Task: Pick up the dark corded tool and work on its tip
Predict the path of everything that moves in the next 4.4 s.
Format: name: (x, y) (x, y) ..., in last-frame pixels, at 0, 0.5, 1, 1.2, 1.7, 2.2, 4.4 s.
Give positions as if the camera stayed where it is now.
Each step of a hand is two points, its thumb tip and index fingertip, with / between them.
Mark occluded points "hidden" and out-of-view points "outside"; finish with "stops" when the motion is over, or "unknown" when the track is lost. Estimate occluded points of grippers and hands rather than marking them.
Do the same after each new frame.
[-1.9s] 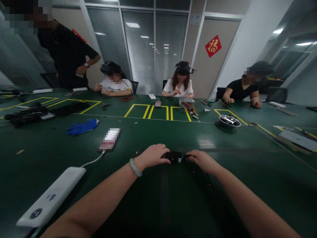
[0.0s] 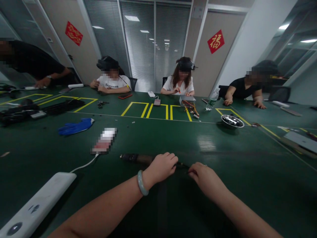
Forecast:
dark corded tool: (150, 160) (150, 159) (149, 159) (149, 159) (149, 159) (149, 159) (249, 151)
left hand: (176, 167)/(176, 164) (176, 168)/(175, 165) (176, 167)/(178, 163) (176, 167)/(178, 163) (176, 167)/(178, 164) (176, 166)/(176, 164) (168, 168)/(173, 155)
right hand: (192, 172)/(189, 173) (185, 165)/(182, 164) (183, 166)/(180, 165) (183, 166)/(180, 165) (183, 166)/(180, 164) (182, 164)/(178, 163) (153, 169)/(148, 156)

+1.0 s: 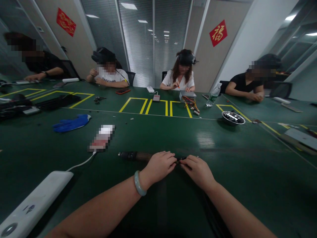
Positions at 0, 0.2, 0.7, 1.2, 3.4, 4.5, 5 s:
dark corded tool: (149, 157) (148, 157) (148, 157) (149, 158) (254, 150) (254, 150) hidden
left hand: (176, 165)/(178, 161) (176, 165)/(178, 161) (176, 165)/(178, 162) (176, 164)/(176, 162) (167, 166)/(173, 153) (170, 165)/(173, 152) (171, 165)/(173, 151)
right hand: (184, 164)/(180, 163) (184, 164)/(180, 163) (183, 164)/(180, 162) (182, 162)/(178, 161) (152, 167)/(148, 154) unknown

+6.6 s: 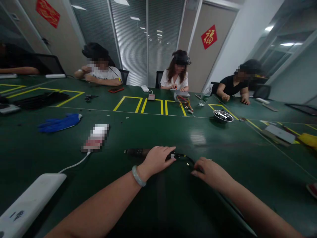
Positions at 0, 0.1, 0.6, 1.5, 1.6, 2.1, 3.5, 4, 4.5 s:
dark corded tool: (150, 153) (150, 154) (145, 153) (148, 152) (148, 152) (146, 153) hidden hidden (226, 136)
left hand: (175, 160)/(176, 148) (176, 161)/(176, 149) (169, 160)/(170, 152) (173, 155)/(172, 154) (173, 155)/(172, 154) (172, 155)/(172, 154) (169, 155)/(173, 142) (169, 155)/(166, 142) (170, 156)/(167, 145)
right hand: (194, 171)/(195, 169) (195, 173)/(195, 173) (181, 156)/(178, 155) (180, 155)/(175, 153) stops

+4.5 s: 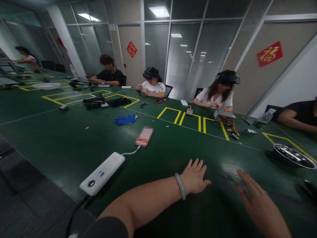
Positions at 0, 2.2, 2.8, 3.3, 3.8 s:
dark corded tool: (312, 189) (257, 180) (189, 179) (188, 179) (187, 172)
left hand: (213, 181)/(207, 166) (213, 194)/(214, 172) (217, 193)/(218, 173) (214, 199)/(218, 184) (209, 191)/(215, 181)
right hand: (241, 189)/(241, 172) (263, 189)/(262, 182) (207, 192)/(201, 179) (238, 219)/(235, 208) (232, 215)/(231, 223)

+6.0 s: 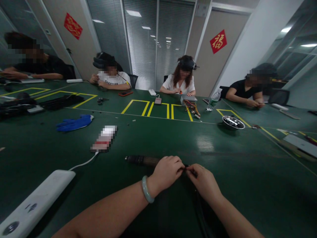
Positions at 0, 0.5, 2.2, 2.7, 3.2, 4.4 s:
dark corded tool: (155, 162) (155, 162) hidden (247, 149) stops
left hand: (182, 170)/(184, 169) (182, 171)/(182, 168) (182, 173)/(185, 163) (179, 171)/(178, 155) (178, 171)/(178, 155) (173, 180)/(181, 161)

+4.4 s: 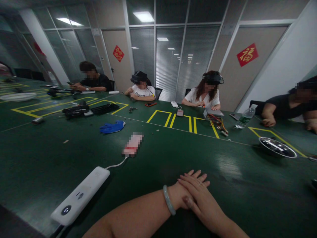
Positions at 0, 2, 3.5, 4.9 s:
dark corded tool: (315, 184) hidden (193, 180) (195, 174)
left hand: (200, 205)/(211, 184) (214, 201)/(216, 182) (212, 202)/(216, 190) (211, 192)/(212, 189)

